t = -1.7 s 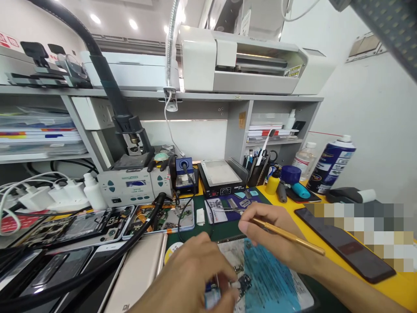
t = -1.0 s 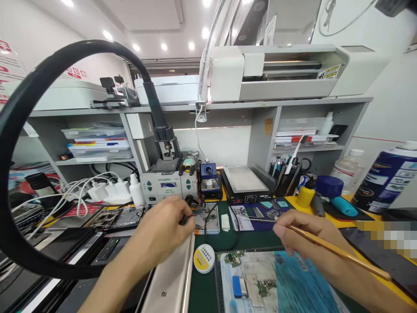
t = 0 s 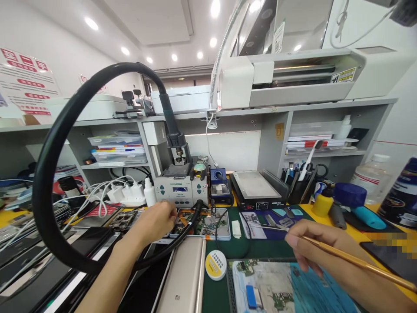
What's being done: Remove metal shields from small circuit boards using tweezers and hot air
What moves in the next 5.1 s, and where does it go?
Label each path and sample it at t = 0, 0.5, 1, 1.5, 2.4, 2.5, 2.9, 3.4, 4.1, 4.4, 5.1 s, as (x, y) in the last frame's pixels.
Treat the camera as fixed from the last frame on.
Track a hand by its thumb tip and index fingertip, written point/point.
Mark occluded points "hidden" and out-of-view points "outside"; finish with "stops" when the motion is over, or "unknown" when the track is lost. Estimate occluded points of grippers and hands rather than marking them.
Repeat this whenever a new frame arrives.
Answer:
gold-handled precision knife: (352, 259) (334, 254) (330, 251) (331, 251) (337, 255) (339, 256) (339, 256) (336, 256) (339, 256) (339, 256) (323, 257)
left hand: (169, 217)/(173, 222) (179, 229)/(173, 230) (182, 228)/(175, 229) (184, 223)/(176, 228) (185, 208)/(177, 213) (185, 206)/(179, 211) (181, 197)/(179, 206) (207, 228)/(204, 224) (193, 201)/(193, 208) (195, 200)/(196, 209) (263, 248)/(265, 256)
right hand: (286, 232)/(291, 252) (283, 231)/(296, 259) (285, 233)/(292, 255) (284, 230)/(296, 259) (281, 237)/(296, 264) (282, 237)/(296, 265) (281, 234)/(293, 260) (284, 230)/(294, 259) (282, 234)/(294, 262) (282, 234)/(292, 260) (278, 241)/(278, 251)

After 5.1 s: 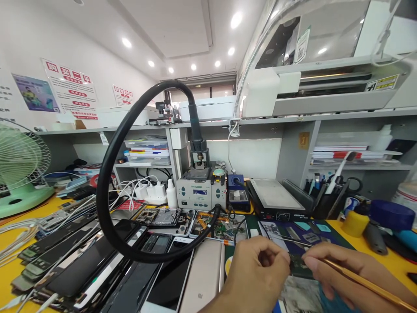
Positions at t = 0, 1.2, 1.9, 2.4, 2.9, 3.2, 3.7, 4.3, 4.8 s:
gold-handled precision knife: (362, 281) (371, 289) outside (374, 300) (384, 297) (398, 296) (396, 293) (402, 298) (405, 299)
small green circuit board: hidden (298, 268) (315, 273) (308, 279) (307, 275) (311, 276) (312, 270) (306, 264) (306, 264)
left hand: (290, 260)/(292, 269) (294, 278)/(292, 275) unknown
right hand: (306, 255)/(304, 267) (308, 260)/(304, 270) (321, 292)/(341, 305) (313, 275)/(316, 284) (310, 261)/(316, 281) (321, 259)/(307, 271) (326, 266)/(318, 278) (320, 262)/(326, 282) (323, 263)/(326, 284)

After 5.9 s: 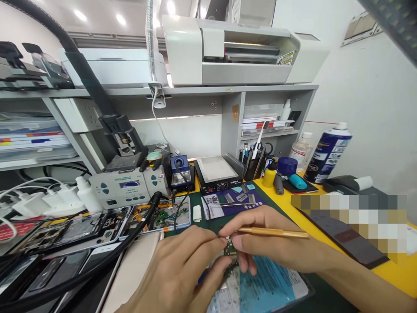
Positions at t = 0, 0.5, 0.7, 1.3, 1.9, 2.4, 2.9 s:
gold-handled precision knife: (271, 233) (283, 241) (284, 245) (287, 243) (287, 242) (282, 236) (275, 244)
small green circuit board: (229, 248) (230, 243) (230, 244) (230, 243) (229, 244) (229, 241) (223, 237)
left hand: (222, 257)/(232, 248) (217, 254)/(225, 243) (218, 257)/(225, 237) (219, 256)/(224, 241) (215, 253)/(222, 242) (217, 255)/(221, 239) (212, 247)/(215, 237)
right hand: (231, 238)/(220, 240) (237, 240)/(223, 235) (237, 240)/(222, 234) (238, 238)/(223, 235) (238, 239)/(224, 235) (237, 233)/(225, 230) (235, 235)/(221, 219)

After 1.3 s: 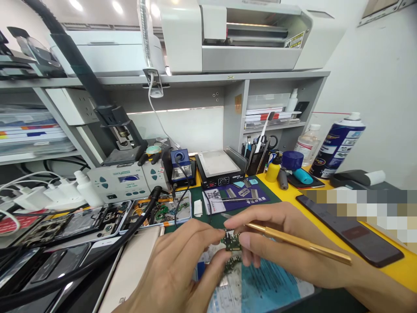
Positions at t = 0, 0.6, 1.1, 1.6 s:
gold-handled precision knife: (295, 242) (295, 242) (290, 234) (281, 242)
small green circuit board: (232, 240) (231, 241) (230, 238) (224, 233)
left hand: (220, 254)/(225, 238) (216, 250)/(223, 239) (218, 252)/(222, 236) (213, 244)/(216, 234)
right hand: (240, 235)/(224, 231) (241, 237)/(226, 232) (239, 230)/(226, 226) (237, 232)/(223, 215)

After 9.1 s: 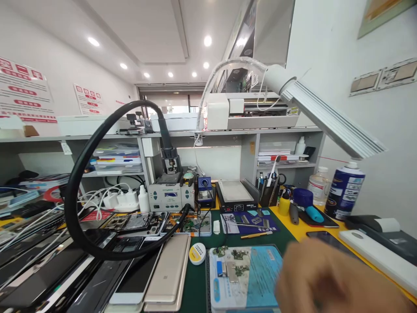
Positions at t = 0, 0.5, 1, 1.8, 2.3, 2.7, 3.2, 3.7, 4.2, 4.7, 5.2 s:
small green circuit board: (240, 255) (240, 255) (240, 255) (237, 253) (237, 252) (237, 252) (237, 252) (237, 252) (236, 250) (235, 244) (235, 243)

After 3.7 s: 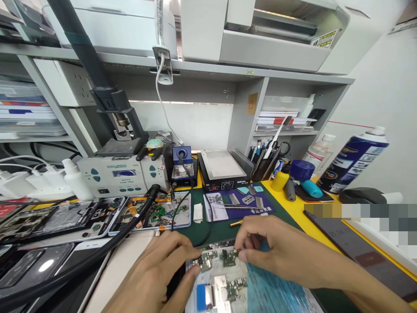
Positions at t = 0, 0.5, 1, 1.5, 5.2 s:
small green circuit board: (229, 257) (227, 255) (225, 247) (226, 245) (233, 267)
small green circuit board with silver shield: (205, 260) (204, 261) (206, 260) (205, 261) (210, 267)
left hand: (194, 264)/(204, 258) (194, 266)/(204, 255) (196, 267)/(203, 264) (196, 265)/(203, 261) outside/(205, 294)
right hand: (243, 251)/(242, 256) (240, 247)/(239, 255) (240, 242)/(244, 256) (241, 241)/(247, 257) (256, 300)/(251, 283)

